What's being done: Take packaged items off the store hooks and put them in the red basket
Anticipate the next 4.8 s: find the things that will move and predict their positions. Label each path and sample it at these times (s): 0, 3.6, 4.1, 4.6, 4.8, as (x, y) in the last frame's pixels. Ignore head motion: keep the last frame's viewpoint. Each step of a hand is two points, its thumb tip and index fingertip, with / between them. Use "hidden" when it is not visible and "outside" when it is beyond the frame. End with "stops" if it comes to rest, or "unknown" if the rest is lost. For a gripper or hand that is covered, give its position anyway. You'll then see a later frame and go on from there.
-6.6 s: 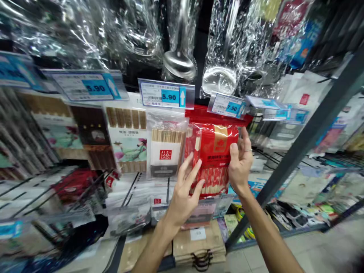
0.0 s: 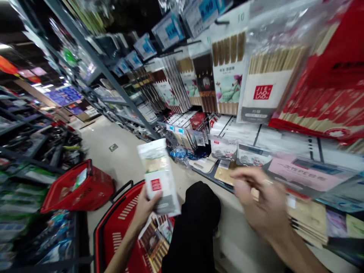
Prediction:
white and clear bag of bamboo chopsticks: (159, 178) (249, 211) (248, 212) (255, 208) (257, 206)
right hand: (231, 179)/(228, 171) (253, 206)/(254, 203) (253, 206)/(254, 202) (268, 198)/(261, 196) (269, 200)/(265, 195)

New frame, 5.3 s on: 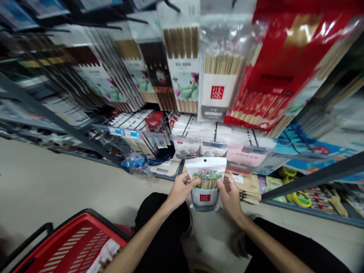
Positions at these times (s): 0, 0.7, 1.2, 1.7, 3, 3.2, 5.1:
white and clear bag of bamboo chopsticks: (205, 184) (210, 118) (224, 89) (228, 79) (223, 78) (223, 78) hidden
left hand: (201, 178)/(201, 173) (203, 101)/(192, 93) (210, 98)/(204, 66) (215, 95)/(206, 61) (211, 100)/(207, 72) (211, 99)/(207, 73) unknown
right hand: (219, 179)/(217, 174) (221, 88)/(236, 61) (243, 44)/outside (243, 25)/outside (229, 75)/(238, 33) (228, 83)/(233, 43) (211, 218)/(210, 212)

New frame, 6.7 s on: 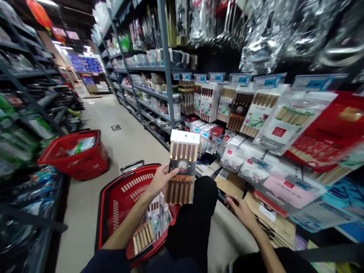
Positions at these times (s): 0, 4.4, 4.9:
dark brown chopstick pack with black label: (182, 168) (183, 176) (172, 177)
right hand: (228, 197)/(225, 196) (178, 178)/(182, 178) (173, 174)/(178, 172)

